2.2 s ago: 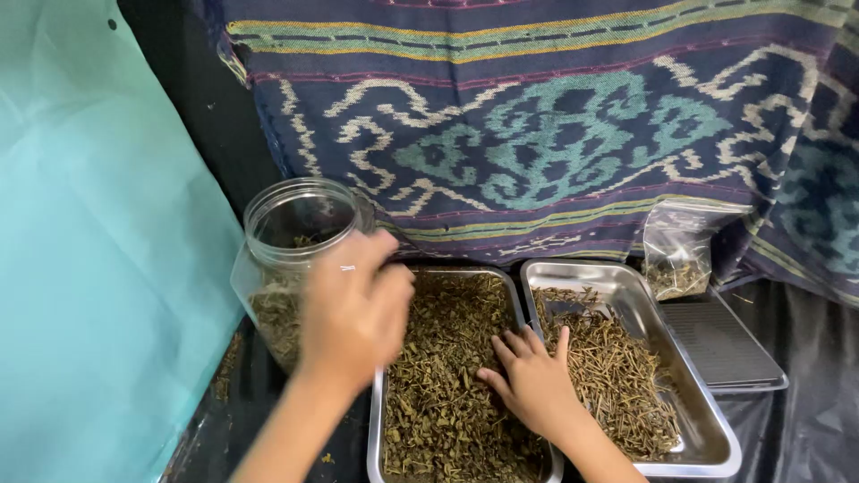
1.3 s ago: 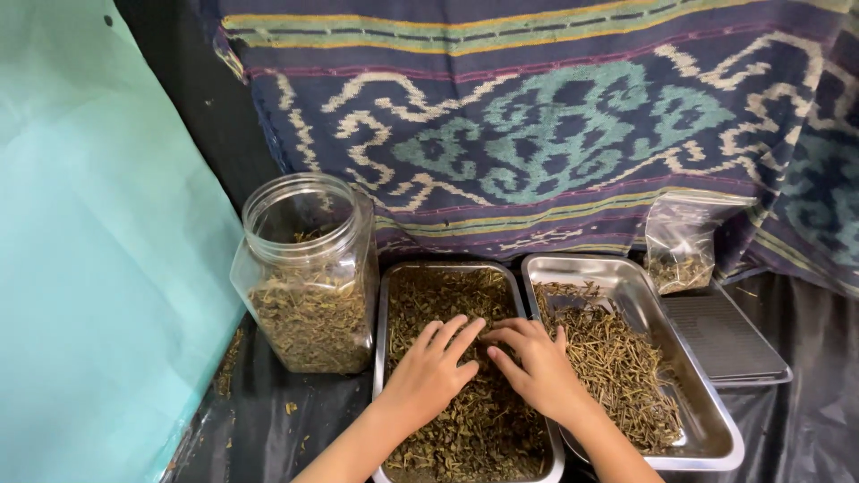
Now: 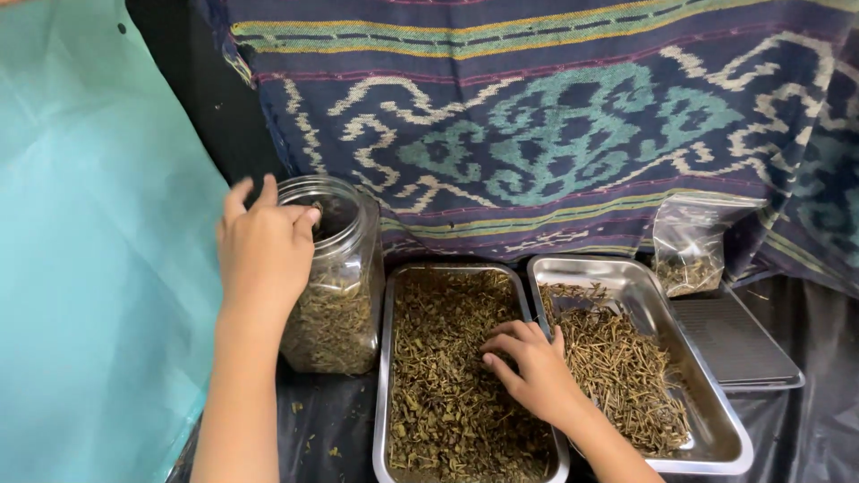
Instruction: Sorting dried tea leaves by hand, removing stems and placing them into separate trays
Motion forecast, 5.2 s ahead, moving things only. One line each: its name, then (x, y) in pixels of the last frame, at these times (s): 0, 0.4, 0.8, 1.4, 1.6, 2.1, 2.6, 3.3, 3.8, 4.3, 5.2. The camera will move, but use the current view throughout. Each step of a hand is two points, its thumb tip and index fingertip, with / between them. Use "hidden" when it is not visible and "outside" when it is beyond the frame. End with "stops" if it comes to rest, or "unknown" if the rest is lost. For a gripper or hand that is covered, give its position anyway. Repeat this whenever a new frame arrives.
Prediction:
left hand: (310, 213)/(316, 224) (356, 219)/(342, 219) (447, 316)/(451, 304) (429, 300)/(445, 302) (429, 300)/(449, 305) (449, 316)/(465, 318) (479, 352)/(476, 341) (521, 473)/(535, 428) (465, 305)/(449, 280) (476, 294)/(458, 296) (460, 315)/(455, 328)
right hand: (486, 358)/(483, 354) (492, 309)/(489, 294) (436, 370)/(441, 333) (466, 403)/(447, 341) (463, 379)/(449, 323) (472, 371)/(467, 313) (486, 359)/(490, 298) (513, 334)/(528, 300) (481, 307)/(493, 285) (473, 316)/(470, 308) (491, 316)/(501, 324)

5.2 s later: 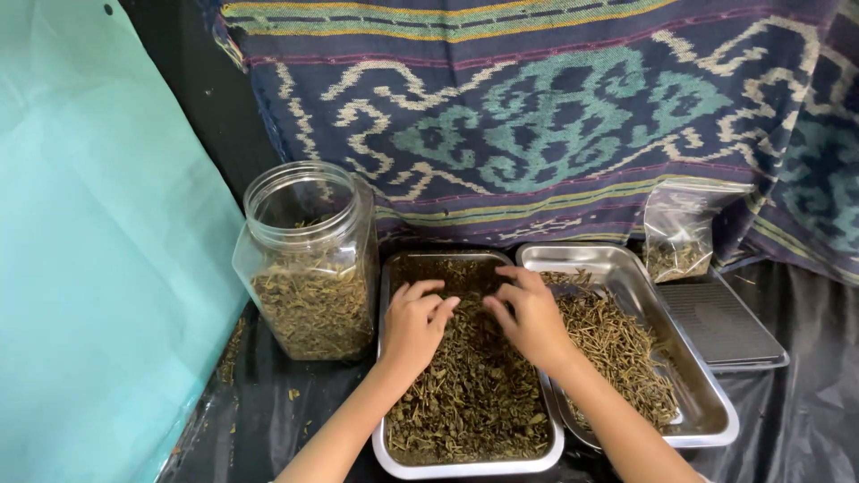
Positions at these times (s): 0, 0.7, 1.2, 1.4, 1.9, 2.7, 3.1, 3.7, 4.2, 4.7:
left hand: (455, 299)/(450, 312) (522, 349)/(506, 298) (448, 304)/(452, 255) (454, 322)/(470, 284) (451, 322)/(459, 271) (443, 263)/(463, 257) (441, 380)/(410, 365) (439, 338)/(436, 336) (444, 316)/(443, 307) (450, 305)/(449, 295)
right hand: (486, 299)/(496, 307) (534, 234)/(475, 243) (515, 280)/(471, 261) (532, 266)/(491, 256) (533, 259)/(500, 251) (446, 329)/(447, 275) (470, 328)/(484, 286) (463, 326)/(465, 298) (461, 323)/(456, 304) (474, 319)/(469, 318)

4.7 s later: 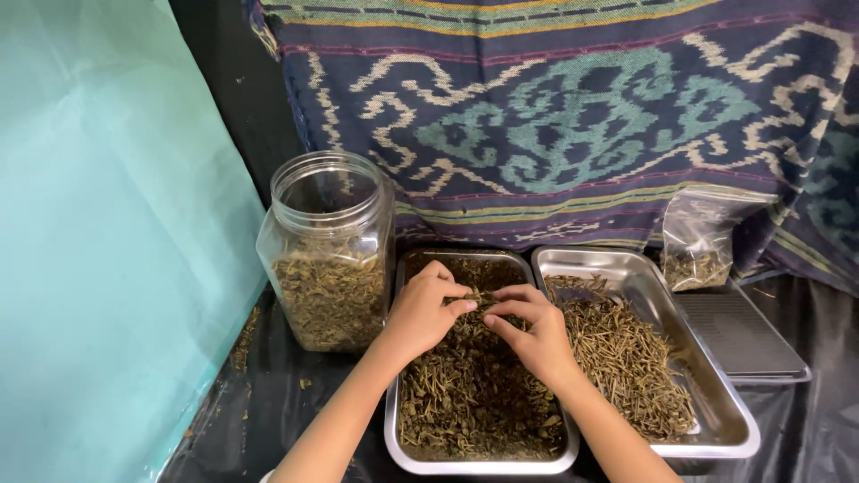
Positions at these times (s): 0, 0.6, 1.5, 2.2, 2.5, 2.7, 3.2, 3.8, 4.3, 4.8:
dried tea leaf sprig: (479, 299) (485, 314) (486, 322) (421, 229) (319, 179) (310, 174) hidden hidden hidden hidden
left hand: (468, 299)/(467, 290) (474, 317)/(479, 310) (482, 327)/(480, 329) (417, 228)/(414, 231) (323, 183)/(316, 182) (316, 184)/(308, 182) (316, 196)/(331, 210) (489, 278)/(476, 275) (512, 374)/(497, 359) (493, 335)/(494, 317)
right hand: (491, 315)/(486, 313) (500, 314)/(497, 315) (498, 322)/(496, 323) (551, 309)/(556, 310) (577, 302)/(583, 309) (570, 302)/(571, 312) (564, 309)/(574, 317) (506, 341)/(509, 332) (509, 337)/(505, 333) (500, 344)/(496, 333)

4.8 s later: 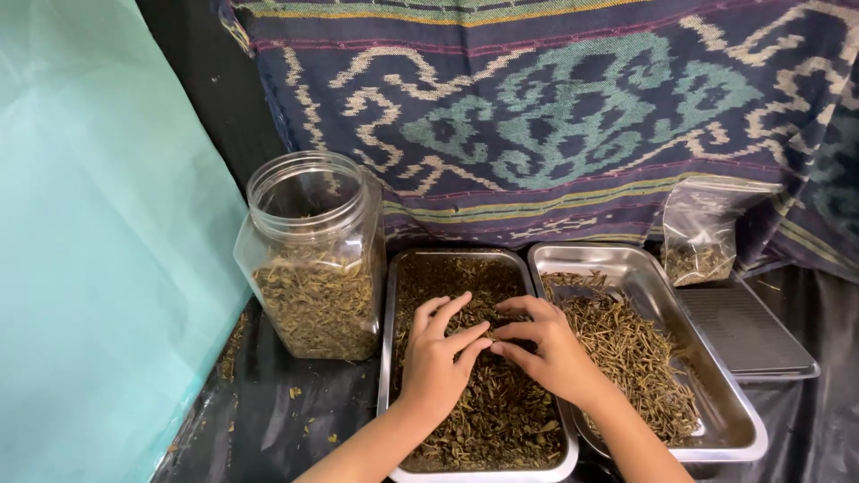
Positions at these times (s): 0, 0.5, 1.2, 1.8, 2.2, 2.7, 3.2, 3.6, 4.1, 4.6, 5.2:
small dried tea leaf: (490, 335) (491, 335) (488, 329) (486, 330) (484, 329) (483, 327) (486, 317) (428, 238) (308, 192) hidden hidden
left hand: (486, 341)/(486, 322) (489, 341)/(486, 330) (483, 335)/(484, 323) (485, 334)/(482, 323) (485, 333)/(482, 325) (484, 331)/(480, 322) (486, 318)/(480, 308) (429, 235)/(418, 229) (301, 196)/(302, 191) (295, 201)/(299, 204) (468, 359)/(464, 330)
right hand: (494, 349)/(490, 337) (497, 340)/(492, 338) (509, 332)/(496, 324) (500, 341)/(506, 339) (555, 302)/(573, 311) (498, 351)/(489, 347) (500, 345)/(504, 338) (506, 360)/(496, 349) (496, 351)/(504, 353) (502, 345)/(511, 342) (537, 315)/(553, 317)

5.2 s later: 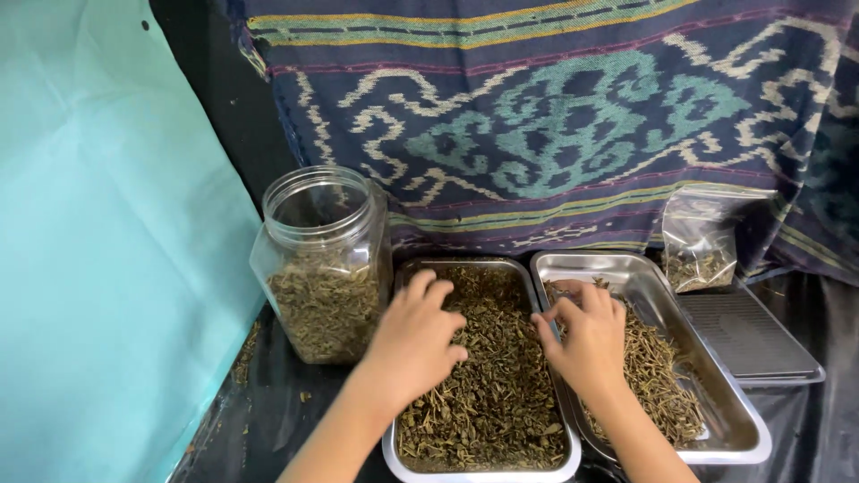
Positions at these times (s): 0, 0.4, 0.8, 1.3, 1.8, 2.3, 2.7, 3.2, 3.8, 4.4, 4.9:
left hand: (467, 360)/(463, 333) (464, 361)/(454, 349) (470, 348)/(473, 347) (502, 344)/(507, 340) (463, 355)/(461, 344) (469, 351)/(461, 357) (426, 345)/(449, 330) (465, 344)/(465, 347) (454, 339)/(452, 341) (473, 399)/(452, 384) (457, 357)/(453, 369)
right hand: (536, 320)/(551, 322) (559, 321)/(573, 326) (509, 342)/(519, 335) (502, 349)/(501, 350) (508, 341)/(513, 332) (497, 357)/(497, 347) (495, 361)/(492, 345) (498, 357)/(495, 343) (545, 325)/(559, 330) (506, 352)/(513, 336) (494, 365)/(488, 346)

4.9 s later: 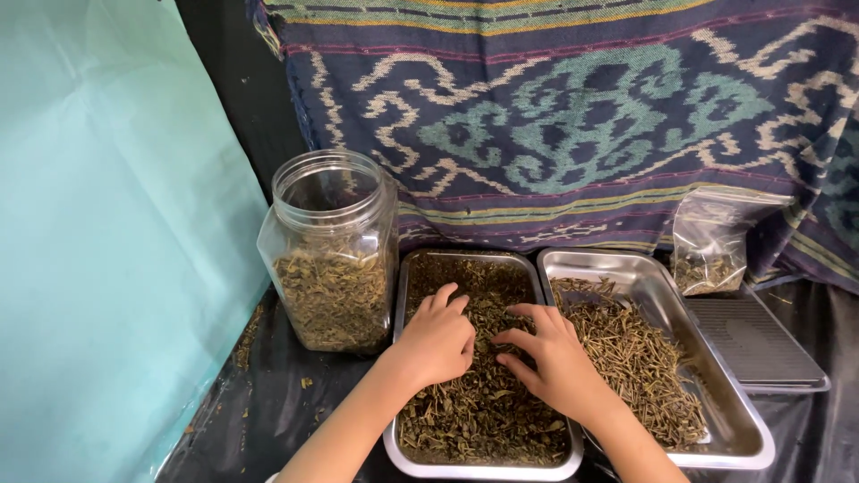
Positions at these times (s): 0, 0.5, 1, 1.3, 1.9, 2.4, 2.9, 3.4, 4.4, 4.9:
left hand: (462, 351)/(458, 363) (440, 356)/(443, 351) (418, 346)/(444, 346) (412, 342)/(444, 340) (462, 358)/(474, 349) (437, 369)/(442, 344) (436, 361)/(435, 369) (478, 348)/(483, 350) (440, 378)/(429, 361) (440, 382)/(433, 367)
right hand: (499, 360)/(494, 341) (480, 373)/(483, 370) (481, 378)/(484, 370) (489, 361)/(491, 357) (479, 365)/(474, 345) (538, 325)/(544, 315) (521, 343)/(530, 327) (473, 372)/(475, 351) (480, 387)/(482, 382) (476, 385)/(475, 371)

